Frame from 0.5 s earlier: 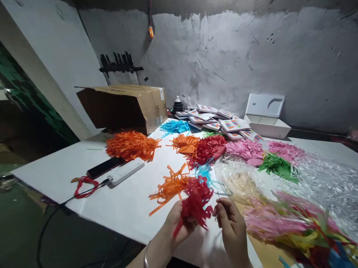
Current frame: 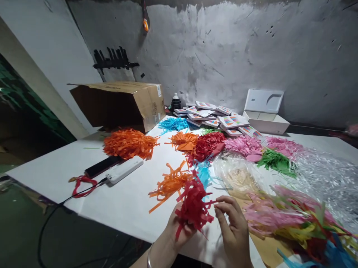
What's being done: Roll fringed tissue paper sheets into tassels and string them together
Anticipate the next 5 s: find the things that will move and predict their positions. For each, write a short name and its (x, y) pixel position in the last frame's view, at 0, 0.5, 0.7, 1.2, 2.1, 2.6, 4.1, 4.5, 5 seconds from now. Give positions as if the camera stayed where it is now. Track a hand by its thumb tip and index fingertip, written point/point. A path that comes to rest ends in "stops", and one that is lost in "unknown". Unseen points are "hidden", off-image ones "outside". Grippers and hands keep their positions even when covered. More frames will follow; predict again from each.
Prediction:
red tissue tassel: (194, 204) (194, 204) (201, 196) (200, 218) (200, 228) (200, 228) (253, 202) stops
light blue tissue tassel: (204, 173) (204, 173) (204, 173) (204, 173) (204, 173) (204, 173) (204, 173) (206, 181) (221, 185)
white ribbon string: (218, 203) (219, 199) (222, 202) (217, 214) (214, 215) (213, 215) (217, 206) (228, 196) (241, 199)
right hand: (219, 210)/(214, 210) (220, 202)/(217, 203) (224, 206)/(219, 205) (223, 217)/(218, 220) (218, 224)/(212, 221) (219, 225)/(212, 222) (236, 208)/(234, 192) (232, 202)/(226, 197) (243, 201)/(237, 197)

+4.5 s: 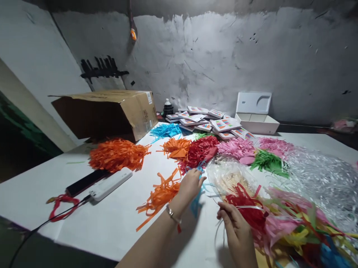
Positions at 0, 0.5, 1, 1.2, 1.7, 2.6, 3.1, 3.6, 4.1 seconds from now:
light blue tissue tassel: (197, 191) (210, 196) (191, 234) (185, 249) (184, 247) (181, 239) (208, 244) (207, 233) (207, 233)
orange tissue tassel: (161, 195) (161, 195) (161, 195) (161, 195) (161, 195) (161, 195) (161, 195) (164, 194) (168, 230)
white ribbon string: (220, 205) (233, 209) (212, 223) (203, 226) (202, 228) (203, 235) (201, 227) (215, 218) (206, 223)
left hand: (205, 177)/(205, 177) (211, 195)/(215, 191) (201, 233)/(204, 237) (194, 227)/(199, 227) (193, 228)/(198, 223) (199, 238)/(205, 232) (191, 218)/(194, 223) (185, 203)/(189, 207) (196, 231)/(203, 232)
right hand: (223, 212)/(218, 207) (234, 211)/(229, 207) (213, 233)/(208, 227) (209, 236)/(203, 230) (205, 237)/(198, 236) (198, 239)/(198, 249) (214, 232)/(211, 216) (213, 226)/(209, 226) (204, 228)/(197, 229)

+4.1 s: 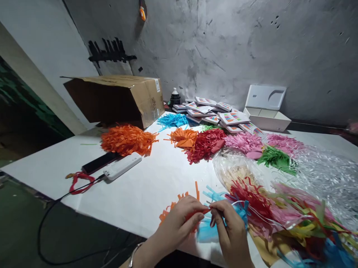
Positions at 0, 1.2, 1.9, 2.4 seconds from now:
red tissue tassel: (250, 201) (250, 201) (250, 201) (285, 194)
orange tissue tassel: (182, 210) (189, 237) (205, 224) (285, 218)
multicolored tassel garland: (310, 226) (310, 226) (310, 226) (319, 236)
white ribbon string: (215, 208) (206, 215) (210, 203) hidden
left hand: (206, 213)/(212, 215) (205, 217)/(207, 211) (207, 191)/(201, 193) unknown
right hand: (213, 212)/(207, 212) (207, 216)/(205, 215) (221, 213)/(218, 215) (326, 213)/(312, 208)

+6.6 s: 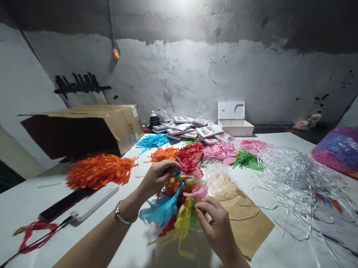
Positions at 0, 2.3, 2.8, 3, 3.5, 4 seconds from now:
multicolored tassel garland: (176, 207) (214, 208) (199, 208) (179, 205) (189, 226) (193, 231)
white ribbon string: (187, 179) (225, 208) (233, 209) outside (211, 205) (205, 206)
left hand: (174, 169)/(178, 170) (218, 214)/(220, 214) (193, 180)/(194, 182) (178, 173)/(178, 176) (206, 204)/(206, 212) (196, 213)/(198, 217)
right hand: (198, 209)/(194, 211) (232, 212)/(239, 219) (283, 248)/(277, 258) unknown

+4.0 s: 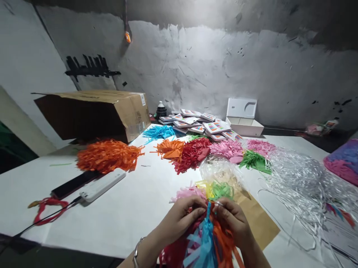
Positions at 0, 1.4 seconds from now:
multicolored tassel garland: (202, 227) (190, 226)
white ribbon string: (215, 203) (210, 218)
right hand: (218, 205)/(214, 215) (221, 224)/(214, 238)

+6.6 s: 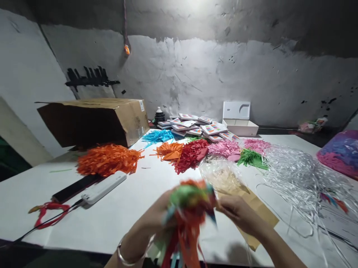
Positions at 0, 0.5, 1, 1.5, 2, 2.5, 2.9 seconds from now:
multicolored tassel garland: (189, 212) (194, 219) (184, 185) (204, 235) (203, 215) (206, 215) (208, 219)
white ribbon string: (217, 205) (206, 215) (204, 202) (210, 223) (207, 198) (202, 200) (205, 209)
right hand: (214, 209)/(212, 215) (211, 216)/(214, 226) (213, 213)/(215, 222) (213, 205)/(213, 214) (216, 198)/(215, 205) (213, 208)/(208, 204) (209, 219)/(207, 224)

